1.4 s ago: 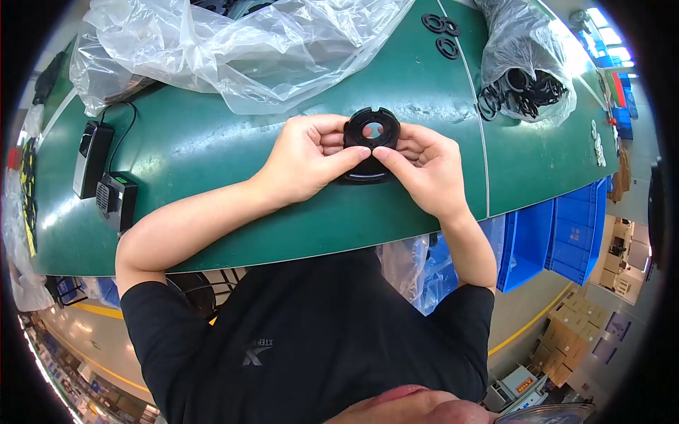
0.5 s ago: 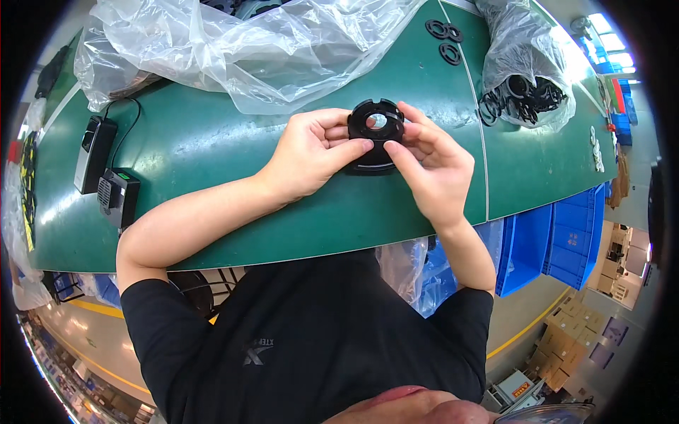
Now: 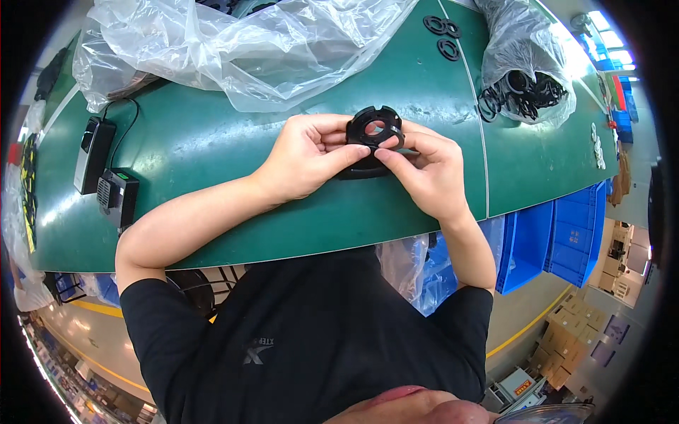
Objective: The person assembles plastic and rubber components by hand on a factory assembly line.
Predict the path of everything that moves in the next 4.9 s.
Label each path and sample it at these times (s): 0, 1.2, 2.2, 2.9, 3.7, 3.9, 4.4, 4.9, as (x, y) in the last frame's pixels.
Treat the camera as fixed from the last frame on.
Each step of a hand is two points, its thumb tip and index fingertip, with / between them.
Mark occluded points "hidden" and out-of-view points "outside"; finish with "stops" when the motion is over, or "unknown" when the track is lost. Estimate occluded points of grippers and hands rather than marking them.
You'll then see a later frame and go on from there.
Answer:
black plastic plate with round hole: (371, 144) (371, 144) (379, 149) (368, 164) (370, 171) (371, 177) (372, 177) (387, 163)
left hand: (364, 149)/(375, 127) (367, 149)/(374, 130) (368, 144)/(378, 109) (368, 139)/(375, 126) (370, 142)/(375, 136) (368, 144)/(373, 139) (372, 138)/(378, 139) (374, 143)/(386, 136)
right hand: (381, 153)/(383, 142) (387, 144)/(398, 124) (404, 138)/(398, 123) (387, 144)/(392, 139) (383, 144)/(380, 135) (380, 149)/(377, 143) (384, 142)/(379, 139) (403, 136)/(399, 117)

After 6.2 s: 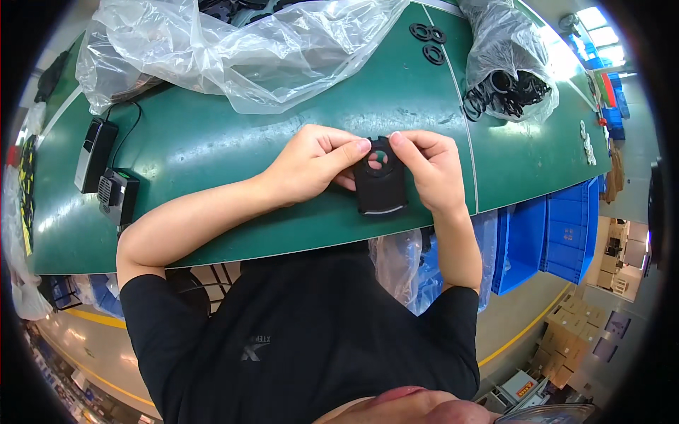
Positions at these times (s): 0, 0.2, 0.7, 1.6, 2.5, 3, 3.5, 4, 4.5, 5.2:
black plastic plate with round hole: (380, 178) (390, 181) (439, 253) hidden hidden hidden hidden hidden hidden hidden
black plastic plate with round hole: hidden hidden hidden hidden outside (360, 108) (361, 143) (359, 135) (357, 141) (364, 154)
flat black plastic ring: (434, 54) (434, 54) (434, 54) (434, 54) (434, 54) (434, 54) (438, 58) (400, 94) (361, 117) (366, 134)
left hand: (369, 144)/(379, 160) (368, 141)/(382, 152) (352, 130)/(363, 126) (368, 155)/(377, 147) (371, 164)/(387, 155) (349, 112)/(356, 98) (340, 105)/(360, 115) (343, 105)/(357, 105) (350, 115)/(362, 110) (355, 129)/(364, 121)
right hand: (393, 140)/(383, 137) (410, 168)/(399, 153) (446, 248)/(442, 247) (466, 266)/(459, 246) outside (366, 126)/(367, 111) (434, 63)/(440, 59) (416, 105)/(416, 96) (367, 147)/(368, 125) (471, 109)/(475, 106)

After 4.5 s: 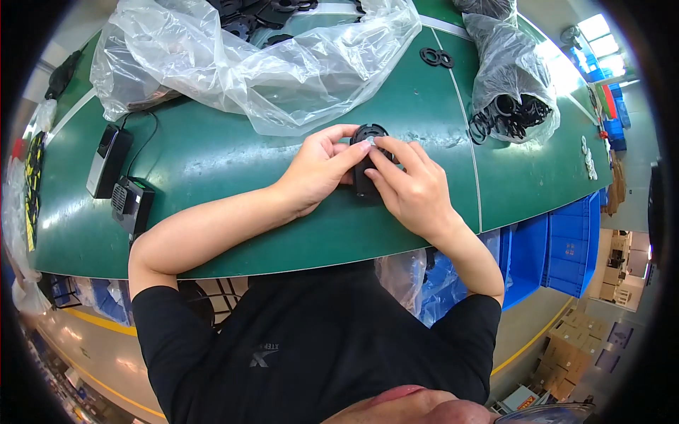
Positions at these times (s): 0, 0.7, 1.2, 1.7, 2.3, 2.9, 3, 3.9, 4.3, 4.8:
black plastic plate with round hole: (367, 164) (373, 177) (372, 175) (372, 176) (373, 176) (374, 177) (373, 176) (381, 184) (380, 174) (377, 176)
flat black plastic ring: (371, 141) (374, 157) (372, 156) (372, 157) (375, 158) (376, 159) (375, 158) (386, 167) (380, 156) (377, 157)
thin black C-shaped clip: hidden (480, 127) (483, 127) (461, 133) (430, 132) (432, 147) (423, 154) (412, 167) (425, 169) (439, 140)
thin black C-shaped clip: hidden hidden (483, 133) (465, 140) (431, 138) (431, 154) (421, 160) (407, 177) (410, 173) (411, 172)
left hand: (361, 140)/(372, 134) (366, 153)/(374, 145) (365, 149)/(374, 145) (363, 150)/(373, 146) (367, 152)/(374, 145) (367, 153)/(376, 146) (367, 153)/(376, 146) (378, 164)/(388, 162) (371, 150)/(379, 146) (369, 153)/(377, 146)
right hand: (376, 170)/(378, 150) (474, 131)/(478, 127) (494, 126)/(490, 123) (468, 133)/(467, 122) (447, 118)/(439, 113) (440, 127)/(432, 123) (434, 132)/(426, 128) (410, 146)/(402, 142) (421, 140)/(411, 137) (428, 134)/(435, 123)

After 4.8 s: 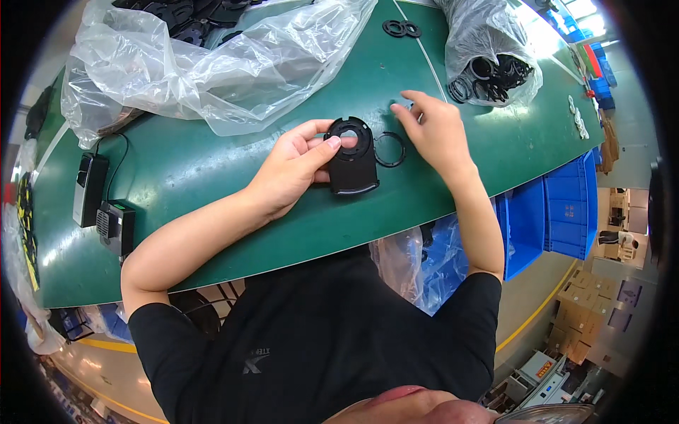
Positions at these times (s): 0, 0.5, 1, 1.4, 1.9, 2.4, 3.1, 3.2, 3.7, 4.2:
black plastic plate with round hole: (351, 159) (352, 158) (355, 153) (351, 154) (352, 153) (353, 170) (351, 178) (354, 176) (352, 154) (352, 150)
flat black plastic ring: (349, 139) (350, 138) (353, 134) (352, 133) (353, 134) (358, 154) (358, 159) (360, 156) (352, 134) (350, 133)
thin black C-shaped clip: (416, 112) (418, 117) (387, 137) (353, 134) (355, 135) (359, 153) (358, 160) (361, 157) (352, 134) (350, 133)
left hand: (339, 136)/(348, 127) (336, 133)/(350, 128) (335, 133)/(352, 124) (335, 135)/(355, 123) (338, 138)/(356, 124) (347, 152)/(363, 149) (346, 151)/(358, 152) (347, 150)/(358, 151) (344, 152)/(352, 137) (343, 152)/(352, 136)
right hand: (403, 108)/(410, 96) (411, 126)/(419, 96) (385, 146)/(401, 100) (355, 148)/(366, 104) (352, 150)/(367, 108) (360, 135)/(359, 118) (356, 139)/(355, 138) (358, 136)/(355, 136) (364, 155)/(369, 115) (368, 149)/(374, 126)

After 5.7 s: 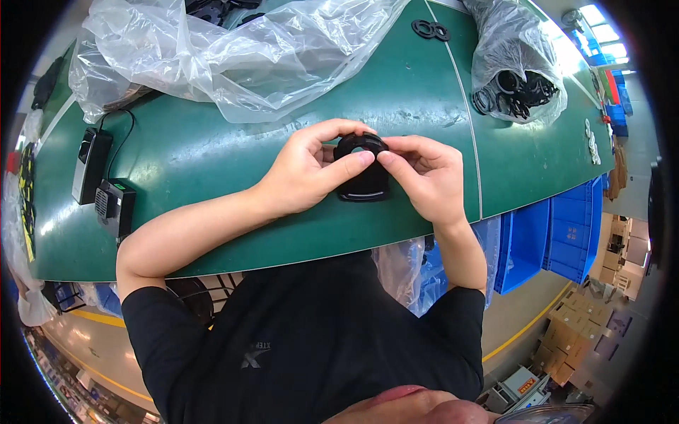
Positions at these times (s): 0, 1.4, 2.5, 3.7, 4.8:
black plastic plate with round hole: (362, 169) (370, 183) (375, 186) (418, 260) hidden
flat black plastic ring: (360, 152) (369, 164) (378, 174) hidden hidden
thin black C-shaped clip: (360, 151) (369, 164) (378, 174) hidden hidden
left hand: (366, 162)/(373, 133) (364, 150)/(377, 140) (370, 161)/(381, 170) (348, 146)/(363, 146) (376, 190)/(387, 191)
right hand: (383, 155)/(382, 140) (386, 146)/(382, 145) (397, 151)/(389, 149) (435, 259)/(435, 260) (281, 6)/outside

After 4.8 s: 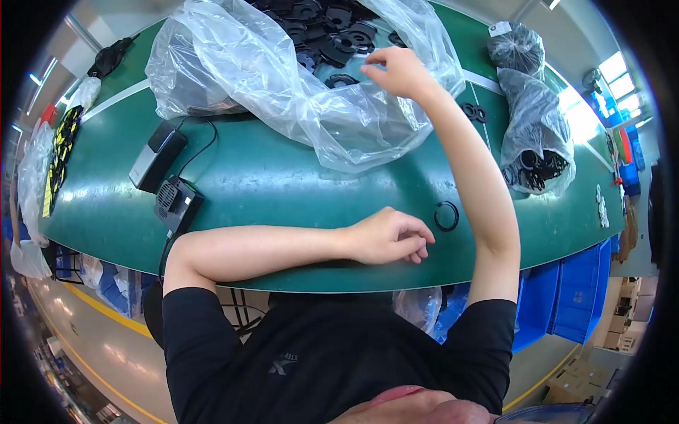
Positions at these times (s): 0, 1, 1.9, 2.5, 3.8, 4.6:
black plastic plate with round hole: hidden (429, 197) (415, 213) (419, 214) (419, 226) (419, 217)
flat black plastic ring: (469, 111) (469, 111) (469, 111) (478, 112) (425, 210) (423, 202)
thin black C-shaped clip: (447, 216) (447, 216) (447, 216) (447, 216) (447, 216) (457, 207)
left hand: (422, 241)/(428, 244) (415, 196)/(424, 196) (408, 193)/(415, 194) (412, 194)/(420, 191) (419, 208)/(428, 200) (415, 198)/(421, 192)
right hand: (363, 72)/(369, 63) (434, 202)/(434, 187) (450, 200)/(465, 181) (479, 116)/(479, 114) (436, 203)/(434, 197) (456, 202)/(464, 193)

